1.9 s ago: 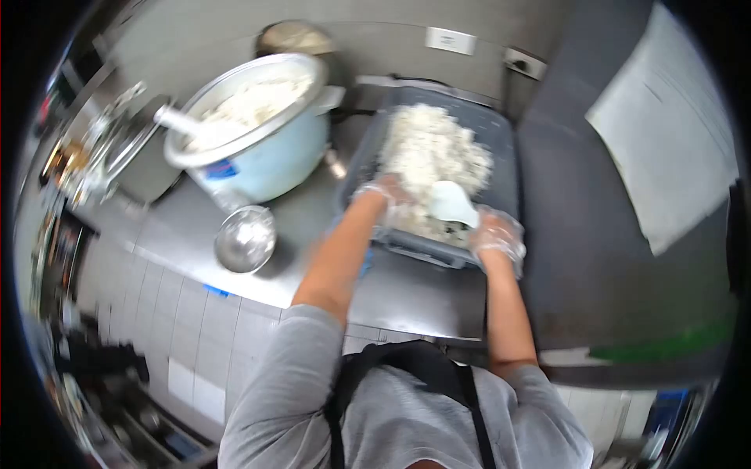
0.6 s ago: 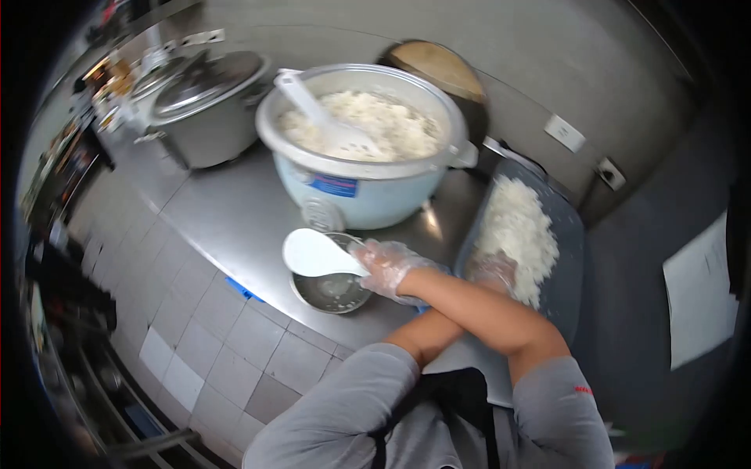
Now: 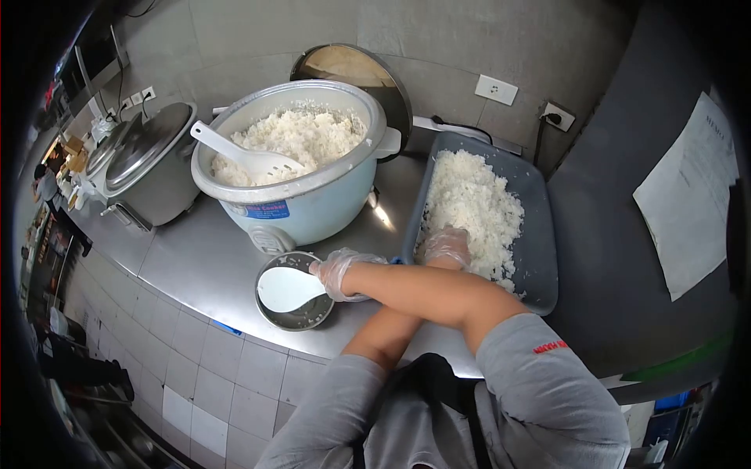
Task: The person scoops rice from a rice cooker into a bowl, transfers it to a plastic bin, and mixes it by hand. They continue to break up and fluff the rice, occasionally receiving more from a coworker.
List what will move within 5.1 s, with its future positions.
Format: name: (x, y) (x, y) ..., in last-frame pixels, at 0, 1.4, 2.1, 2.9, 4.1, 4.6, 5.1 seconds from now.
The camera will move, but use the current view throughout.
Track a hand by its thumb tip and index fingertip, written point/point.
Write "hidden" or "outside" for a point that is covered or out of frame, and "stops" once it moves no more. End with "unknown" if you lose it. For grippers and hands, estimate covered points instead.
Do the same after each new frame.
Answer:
solid white rice paddle: (300, 287) (352, 141) stops
pile of cooked white rice: (472, 216) (473, 225) (472, 225) (489, 222) (475, 226) (485, 225) (482, 218)
left hand: (459, 250)/(459, 239) (452, 205)/(439, 196) (466, 191)/(464, 198) (486, 180)/(473, 178) (480, 206)/(464, 178) (509, 203)/(493, 182) (531, 230)/(506, 223)
right hand: (336, 287)/(322, 273) (523, 208)/(522, 214) (484, 206)/(471, 207) (500, 192)/(503, 180) (497, 190)/(485, 198) (502, 195)/(495, 191) (530, 220)/(530, 212)

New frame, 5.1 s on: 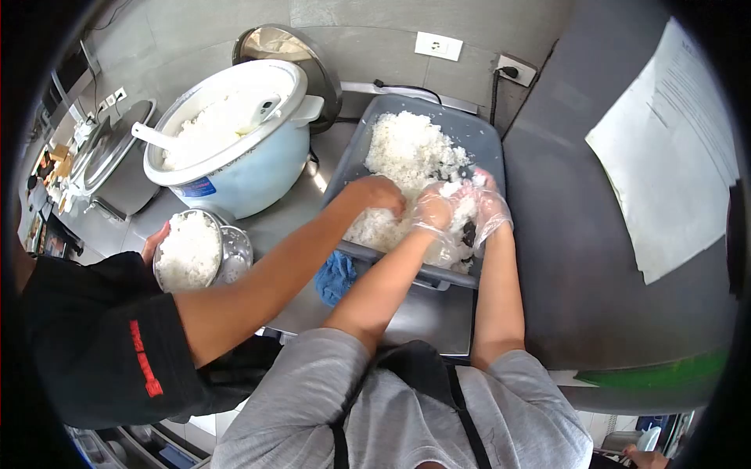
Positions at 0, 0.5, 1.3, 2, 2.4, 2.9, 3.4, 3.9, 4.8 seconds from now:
pile of cooked white rice: (411, 178) (405, 183) (408, 188) (406, 195) (412, 199) (416, 194) (416, 200) (414, 199) (424, 212)
left hand: (466, 189)/(440, 183) (438, 194)/(431, 181) (453, 176)/(434, 171) (415, 193)/(412, 188) (416, 170)/(416, 161) (406, 168)/(404, 160) (401, 202)/(398, 181) (411, 185)/(398, 156) (419, 213)/(400, 161)
right hand: (467, 178)/(471, 170) (467, 177)/(467, 187) (473, 167)/(455, 185) (416, 196)/(416, 175) (444, 171)/(456, 173) (439, 178)/(441, 177) (428, 140)/(431, 135) (420, 127)/(428, 125) (436, 188)/(434, 191)

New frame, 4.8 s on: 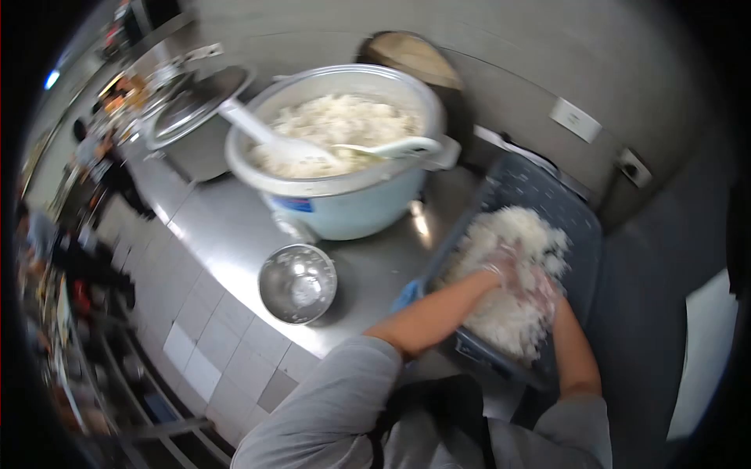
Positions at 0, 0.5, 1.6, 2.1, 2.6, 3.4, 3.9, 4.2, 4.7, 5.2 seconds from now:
pile of cooked white rice: (505, 279) (515, 285) (506, 278) (507, 289) (521, 298) stops
left hand: (519, 303)/(515, 238) (530, 274)/(537, 237) (523, 258)/(504, 240) (520, 290)/(525, 236) (553, 360)/(568, 324) (549, 386)/(550, 384) (478, 453)/(499, 446) outside/(339, 466) outside outside/(339, 465)
right hand: (531, 268)/(525, 267) (543, 266)/(539, 251) (536, 201)/(536, 212) (532, 239)/(517, 244) (572, 316)/(575, 306) (577, 323)/(577, 320) (583, 327)/(584, 322) (576, 345)/(576, 339) (565, 356)/(565, 347) (555, 352)/(558, 346)

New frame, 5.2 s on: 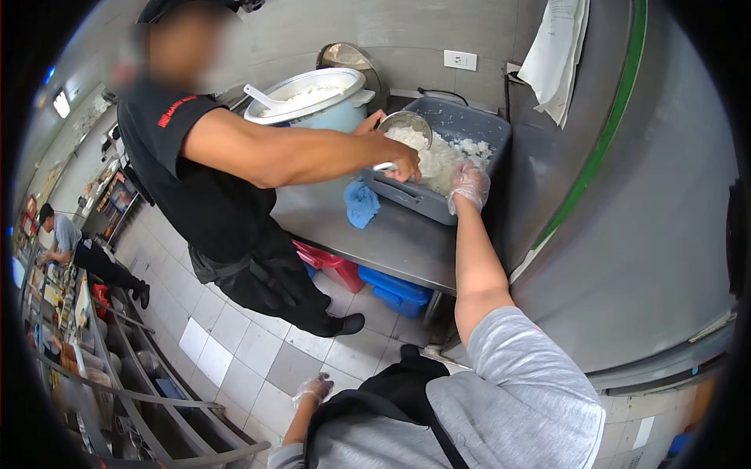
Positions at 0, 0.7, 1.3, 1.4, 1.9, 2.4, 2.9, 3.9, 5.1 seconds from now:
solid white rice paddle: (393, 165) (393, 165) (393, 165) (393, 165) (393, 165) (393, 165) (393, 165) (393, 165) (420, 154)
left hand: (331, 384)/(325, 377) (327, 394)/(321, 389) (334, 395)/(329, 391) (333, 396)/(328, 390) (334, 393)/(331, 389) (335, 393)/(332, 389) (337, 395)/(332, 391) (338, 394)/(332, 388) (389, 148)/(387, 139)
right hand: (457, 173)/(461, 172) (452, 173)/(455, 170) (450, 173)/(454, 170) (450, 172)/(453, 170) (450, 174)/(454, 170) (448, 175)/(453, 170) (449, 174)/(453, 170) (450, 174)/(454, 171) (431, 163)/(440, 166)

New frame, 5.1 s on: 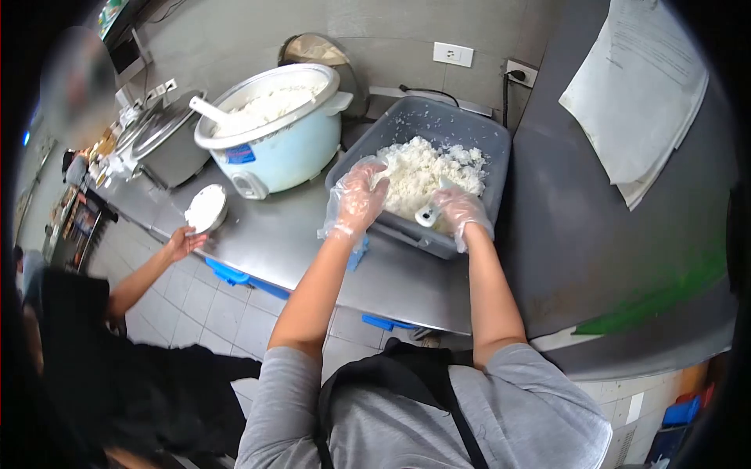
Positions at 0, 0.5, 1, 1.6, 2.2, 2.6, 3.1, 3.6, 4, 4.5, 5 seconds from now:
solid white rice paddle: (437, 205) (452, 175) (418, 147) (295, 74) (291, 105) stops
pile of cooked white rice: (420, 178) (425, 200) (429, 197) (447, 202) (439, 206) (432, 217) (421, 203) (427, 196) (426, 202) (425, 206) (427, 210)
left hand: (386, 184)/(381, 170) (387, 172)/(395, 156) (408, 149)/(410, 140) (398, 162)/(403, 157) (400, 146)/(386, 146) (405, 142)/(395, 149) (409, 135)/(416, 148) (416, 125)/(419, 125) (418, 132)/(415, 126) (438, 122)/(446, 138) (427, 136)/(416, 132)
right hand: (436, 197)/(443, 196) (459, 205)/(461, 188) (428, 193)/(443, 164) (335, 105)/(329, 83) (449, 126)/(458, 131) (464, 169)/(468, 179) (438, 134)/(422, 139) (435, 124)/(439, 121) (419, 121)/(437, 124) (437, 142)/(448, 127) (440, 136)/(452, 139)

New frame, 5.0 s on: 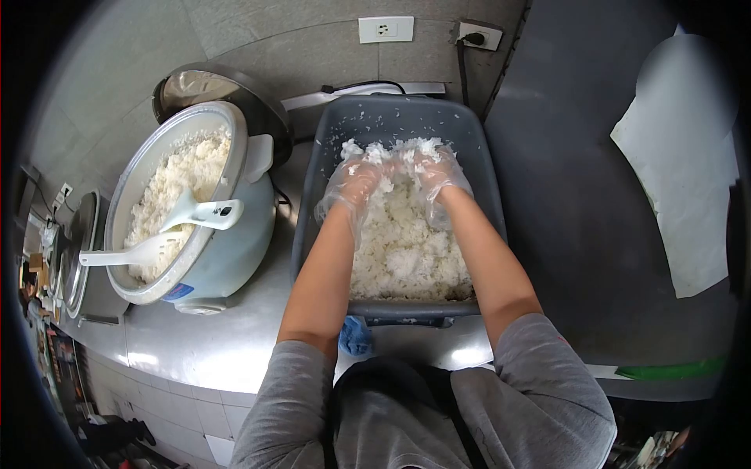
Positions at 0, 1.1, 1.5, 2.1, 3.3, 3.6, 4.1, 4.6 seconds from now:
left hand: (396, 164)/(372, 156) (439, 184)/(408, 143) (387, 150)/(377, 164) (400, 173)/(399, 170) (396, 151)/(375, 162) (385, 168)/(369, 160) (377, 207)/(358, 151) (393, 172)/(371, 146)
right hand: (408, 153)/(419, 147) (430, 129)/(416, 140) (396, 146)/(389, 147) (431, 133)/(436, 141) (408, 135)/(430, 148) (394, 162)/(400, 150) (387, 156)/(388, 155) (374, 122)/(378, 141)

